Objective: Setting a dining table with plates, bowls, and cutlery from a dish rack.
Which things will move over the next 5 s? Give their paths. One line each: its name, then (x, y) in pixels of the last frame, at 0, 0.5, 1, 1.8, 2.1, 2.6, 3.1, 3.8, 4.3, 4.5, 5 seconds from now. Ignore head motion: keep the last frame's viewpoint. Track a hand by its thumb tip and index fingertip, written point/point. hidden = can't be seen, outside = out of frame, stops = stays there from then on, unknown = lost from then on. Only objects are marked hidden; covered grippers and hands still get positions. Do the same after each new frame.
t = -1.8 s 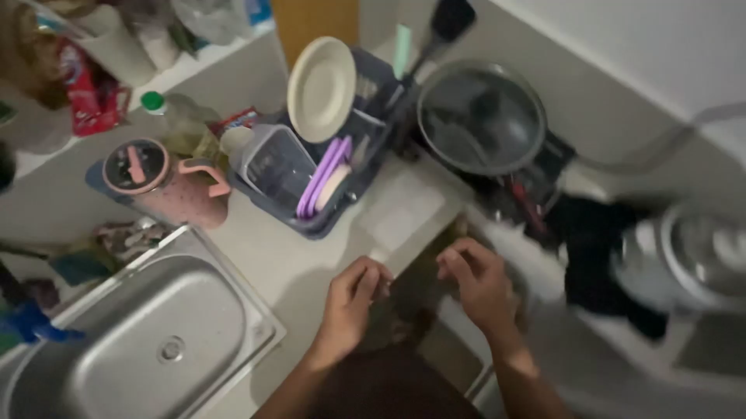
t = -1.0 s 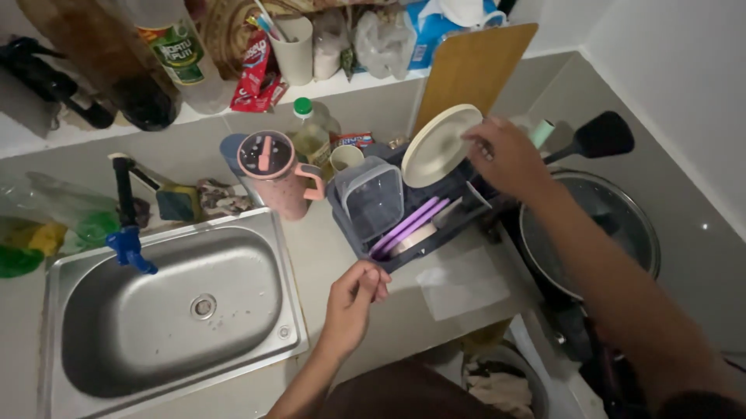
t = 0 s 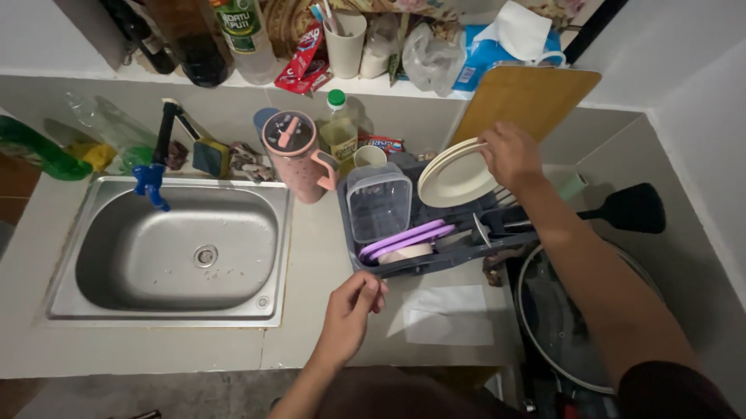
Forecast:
cream dinner plate: (459, 176) (458, 179) (481, 175) (396, 288) (351, 319) (213, 340) outside outside outside outside outside
left hand: (375, 280)/(384, 295) (369, 277)/(380, 292) (369, 277)/(378, 289) (318, 324)/(341, 314) (274, 379)/(297, 378) outside outside outside outside outside unknown
right hand: (481, 150)/(482, 143) (481, 162)/(480, 157) (524, 144)/(528, 140) (457, 241)/(453, 237) (406, 255)/(391, 245) (261, 285)/(246, 283) outside outside outside outside outside

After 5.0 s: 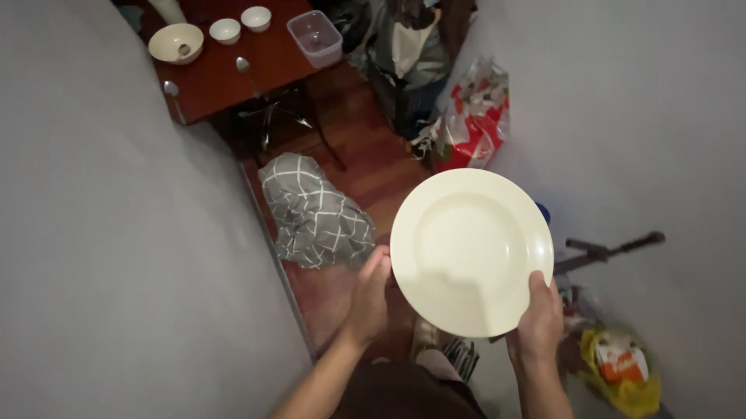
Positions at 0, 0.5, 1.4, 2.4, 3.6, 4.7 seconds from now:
cream dinner plate: (471, 253) (482, 116) outside outside (207, 68) (200, 65)
left hand: (385, 258)/(405, 262) (422, 154)/(426, 153) (335, 21)/(341, 30) (285, 14)/(293, 20) (220, 119)/(221, 122) (182, 122)/(180, 131)
right hand: (541, 274)/(527, 254) (534, 127)/(519, 126) (420, 10)/(414, 19) outside (232, 69)/(232, 72) (192, 62)/(191, 62)

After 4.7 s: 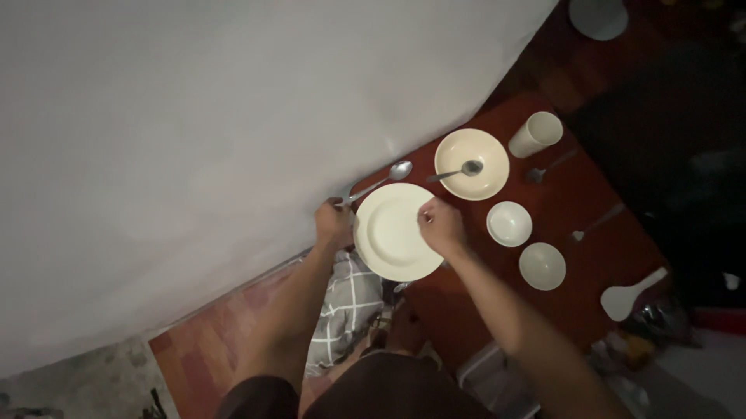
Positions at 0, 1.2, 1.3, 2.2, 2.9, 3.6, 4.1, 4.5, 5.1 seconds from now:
metal spoon: (378, 184) (379, 184) (381, 190) (378, 232) (377, 225) (382, 220) stops
metal spoon: (404, 285) (404, 285) (404, 285) (422, 285) (421, 285) (435, 281) stops
left hand: (348, 204)/(341, 200) (347, 202)/(349, 210) (343, 211)/(346, 213) (345, 244)/(345, 249) (343, 239)/(343, 242) (341, 254)/(347, 255) (480, 394)/(484, 399) outside outside
right hand: (420, 215)/(423, 211) (439, 223)/(439, 218) (445, 233)/(446, 227) (433, 276)/(443, 264) (423, 275)/(433, 264) (462, 281)/(456, 282) (589, 408)/(557, 405) outside outside

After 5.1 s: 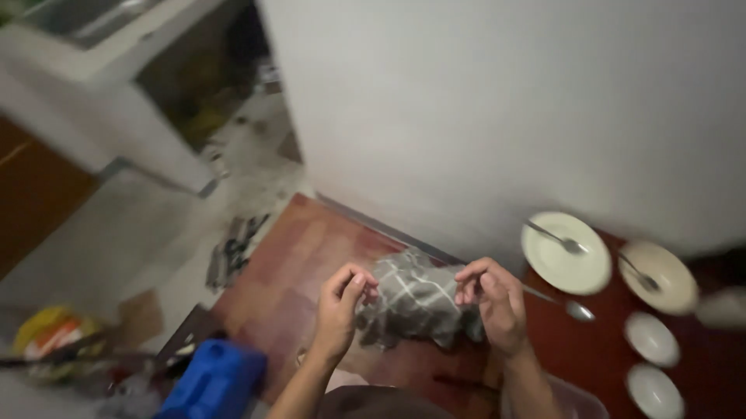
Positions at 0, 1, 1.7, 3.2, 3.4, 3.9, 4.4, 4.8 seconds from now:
left hand: (362, 276)/(373, 286) (144, 150)/(160, 158) (136, 41)/(150, 47) outside outside outside outside outside
right hand: (488, 277)/(462, 278) (222, 109)/(216, 123) (193, 9)/(190, 24) outside outside outside outside outside

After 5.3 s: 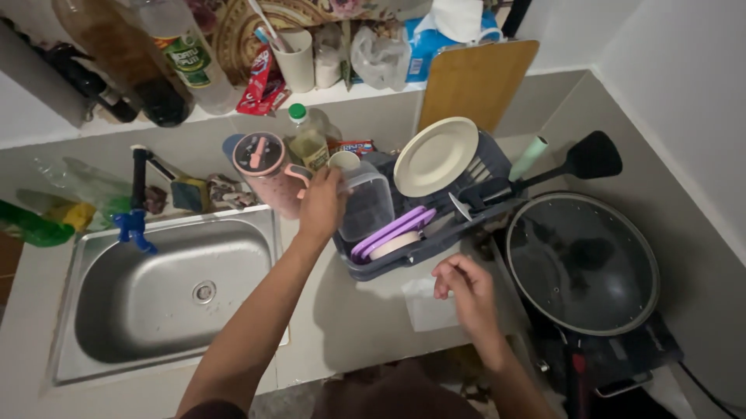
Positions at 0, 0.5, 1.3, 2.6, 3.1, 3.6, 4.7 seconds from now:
clear plastic container: (365, 204) (344, 164) (343, 261) (171, 388) outside outside outside
left hand: (348, 193)/(342, 181) (309, 181)/(293, 162) (274, 308)/(280, 311) outside outside outside unknown
right hand: (445, 267)/(437, 276) (414, 257)/(411, 265) (378, 258)/(375, 256) (165, 396)/(162, 397) outside outside outside

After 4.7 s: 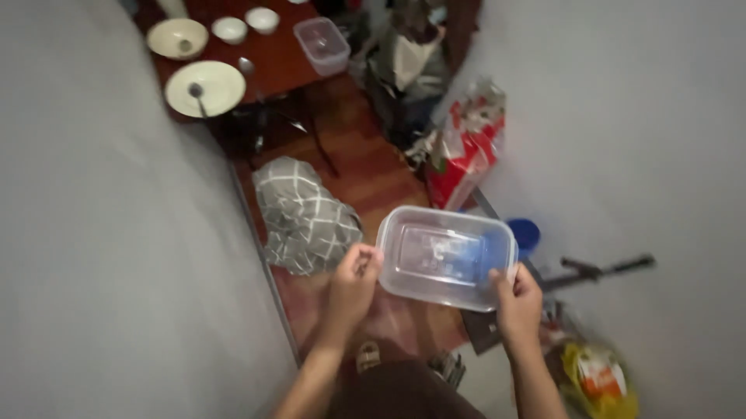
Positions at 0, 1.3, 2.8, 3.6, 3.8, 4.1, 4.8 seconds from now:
clear plastic container: (446, 257) (416, 56) outside outside outside stops
left hand: (378, 257)/(379, 259) (386, 51)/(380, 61) outside (307, 5)/(294, 16) (301, 10)/(290, 18) (296, 18)/(290, 26) (301, 14)/(297, 22)
right hand: (495, 271)/(494, 279) (448, 61)/(450, 70) outside outside outside outside outside

